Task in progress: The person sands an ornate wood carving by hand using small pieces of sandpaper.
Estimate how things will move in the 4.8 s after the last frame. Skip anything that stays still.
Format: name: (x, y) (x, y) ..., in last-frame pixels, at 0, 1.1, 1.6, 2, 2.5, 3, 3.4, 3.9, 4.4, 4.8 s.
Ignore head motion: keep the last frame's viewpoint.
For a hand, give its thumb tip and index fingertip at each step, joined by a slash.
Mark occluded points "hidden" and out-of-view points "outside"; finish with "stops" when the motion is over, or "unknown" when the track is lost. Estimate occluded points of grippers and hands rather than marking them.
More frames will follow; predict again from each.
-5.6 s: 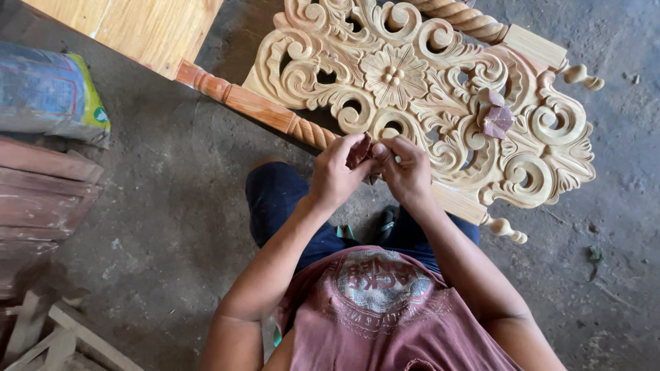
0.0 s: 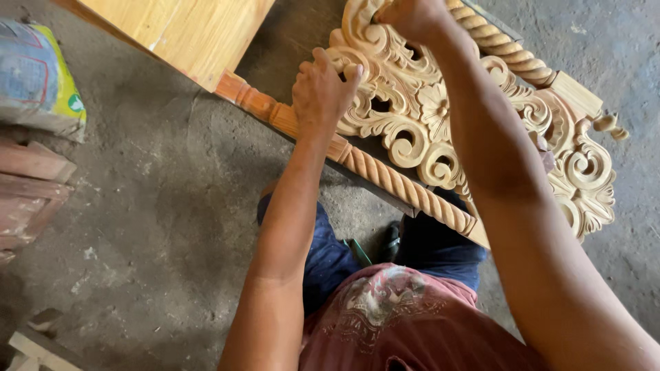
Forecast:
small folded reddish-brown sandpaper piece: (379, 15) hidden hidden hidden (434, 54) (431, 60) (421, 164) (399, 196) (350, 90) (353, 36)
left hand: (359, 68)/(320, 63) (358, 65)/(319, 61) (355, 64)/(315, 61) (355, 64)/(315, 61) (356, 66)/(316, 56) (332, 106)/(322, 118) (402, 198)/(384, 167) (406, 208)/(405, 196) (375, 104)/(368, 88) (366, 55)/(349, 66)
right hand: (382, 19)/(393, 42) (399, 18)/(410, 33) unknown

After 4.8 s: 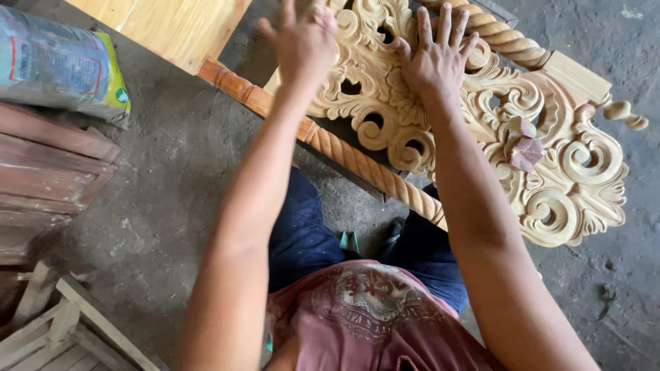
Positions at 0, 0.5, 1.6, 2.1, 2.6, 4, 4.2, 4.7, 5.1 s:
small folded reddish-brown sandpaper piece: (321, 16) (339, 27) (337, 40) hidden hidden (428, 151) (425, 160) (428, 156) (425, 146)
green plastic stool: (349, 242) (349, 242) (349, 242) (349, 242) (353, 283) (356, 259) stops
left hand: (332, 34)/(324, 47) (347, 40)/(345, 25) (340, 52)/(346, 38) unknown

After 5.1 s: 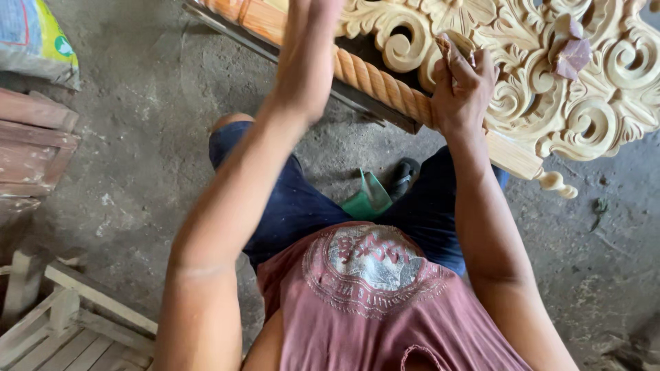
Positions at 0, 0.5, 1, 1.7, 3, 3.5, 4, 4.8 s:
small folded reddish-brown sandpaper piece: (455, 48) outside outside hidden outside outside outside (325, 7)
left hand: (353, 15)/(360, 34) outside outside outside outside outside outside outside
right hand: (442, 68)/(447, 43) outside outside (399, 9)/outside outside outside outside (340, 16)/(319, 10)

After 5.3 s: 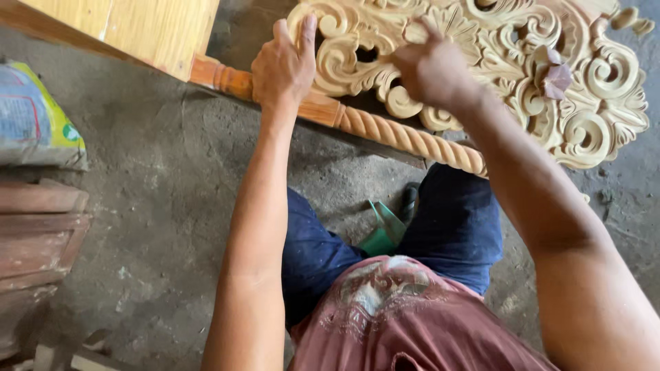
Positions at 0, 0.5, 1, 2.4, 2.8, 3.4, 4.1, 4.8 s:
small folded reddish-brown sandpaper piece: (382, 47) (430, 29) (478, 128) (423, 177) (399, 179) (329, 109) (232, 71) (231, 71)
left hand: (308, 16)/(285, 24) (318, 24)/(295, 36) (400, 142)/(378, 98) (431, 194)/(425, 179) (399, 191)/(404, 176) (314, 103)/(313, 83) (244, 78)/(242, 65) (243, 70)/(248, 55)
right hand: (406, 56)/(389, 67) (429, 57)/(426, 45) (470, 130)/(472, 113) (435, 184)/(438, 173) (398, 188)/(389, 180) (402, 35)/outside (393, 35)/outside (398, 33)/outside

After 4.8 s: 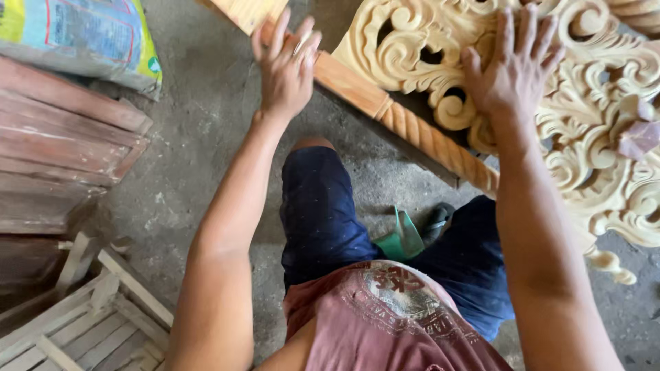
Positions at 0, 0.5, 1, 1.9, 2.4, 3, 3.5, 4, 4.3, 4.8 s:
small folded reddish-brown sandpaper piece: (300, 43) (317, 37) (319, 38) (371, 106) (415, 180) (457, 20) (473, 43) (481, 46) (456, 26) hidden
left hand: (311, 45)/(320, 33) (322, 43)/(329, 24) (325, 41)/(320, 26) (381, 118)/(386, 108) (405, 180)/(407, 172) (392, 16)/(356, 0) (375, 7)/(354, 14) outside/(360, 8) outside/(356, 11) outside/(359, 13)
right hand: (473, 48)/(518, 3) (470, 51)/(513, 8) (468, 55)/(514, 14) (476, 62)/(510, 32) (418, 189)/(423, 176) (452, 42)/(450, 26) (457, 56)/(447, 29) (463, 53)/(447, 39) (456, 48)/(436, 42) (448, 7)/(440, 8)

